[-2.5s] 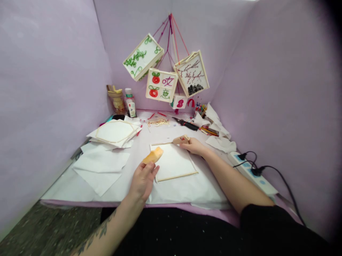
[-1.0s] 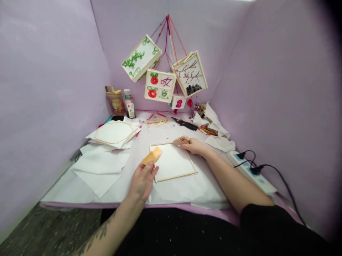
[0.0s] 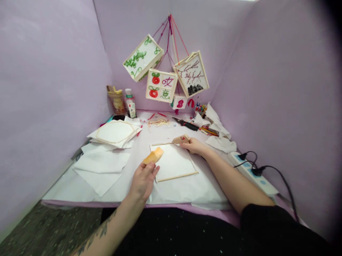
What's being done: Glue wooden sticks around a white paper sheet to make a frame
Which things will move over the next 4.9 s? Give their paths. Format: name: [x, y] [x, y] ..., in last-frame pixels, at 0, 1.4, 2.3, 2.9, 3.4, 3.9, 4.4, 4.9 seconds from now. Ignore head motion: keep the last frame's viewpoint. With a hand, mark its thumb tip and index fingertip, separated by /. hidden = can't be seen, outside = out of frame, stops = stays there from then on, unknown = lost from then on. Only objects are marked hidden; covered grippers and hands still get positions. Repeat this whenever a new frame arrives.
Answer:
small tan hot glue gun: [181, 140] [182, 140] [185, 139] [184, 139] [185, 139] [186, 139] [190, 137] [186, 139]
right hand: [180, 146]/[182, 147] [181, 146]/[183, 146] [183, 145]/[187, 146] [184, 145]/[186, 145] [184, 145]/[187, 145] [186, 145]/[189, 146] [189, 143]/[191, 144] [186, 145]/[189, 145]

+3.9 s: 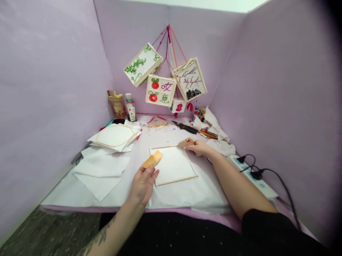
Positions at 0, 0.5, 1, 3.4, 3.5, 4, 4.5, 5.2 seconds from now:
orange melon slice: [153, 160] [153, 160] [153, 160] [171, 207] [160, 168] [156, 165] stops
small tan hot glue gun: [186, 143] [189, 141] [186, 143] [176, 144] stops
left hand: [152, 166]/[150, 166] [152, 166]/[151, 165] [152, 165]/[150, 165] [162, 206]/[165, 191] [158, 177]/[158, 169] [156, 167]/[156, 166] stops
right hand: [186, 148]/[189, 149] [189, 146]/[191, 147] [185, 148]/[188, 149] [175, 151]/[175, 147] [175, 150]/[176, 148] [175, 149]/[174, 148] [174, 149]/[173, 147] [176, 149]/[176, 148]

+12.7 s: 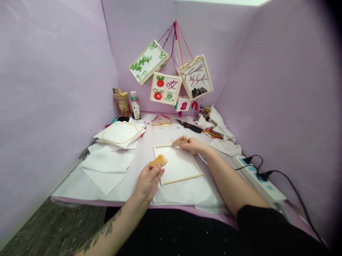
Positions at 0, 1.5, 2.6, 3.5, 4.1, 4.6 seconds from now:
right hand: [182, 148]/[182, 147] [187, 147]/[189, 147] [176, 147]/[178, 149] [174, 148]/[177, 150] [176, 148]/[179, 150] [178, 148]/[181, 150]

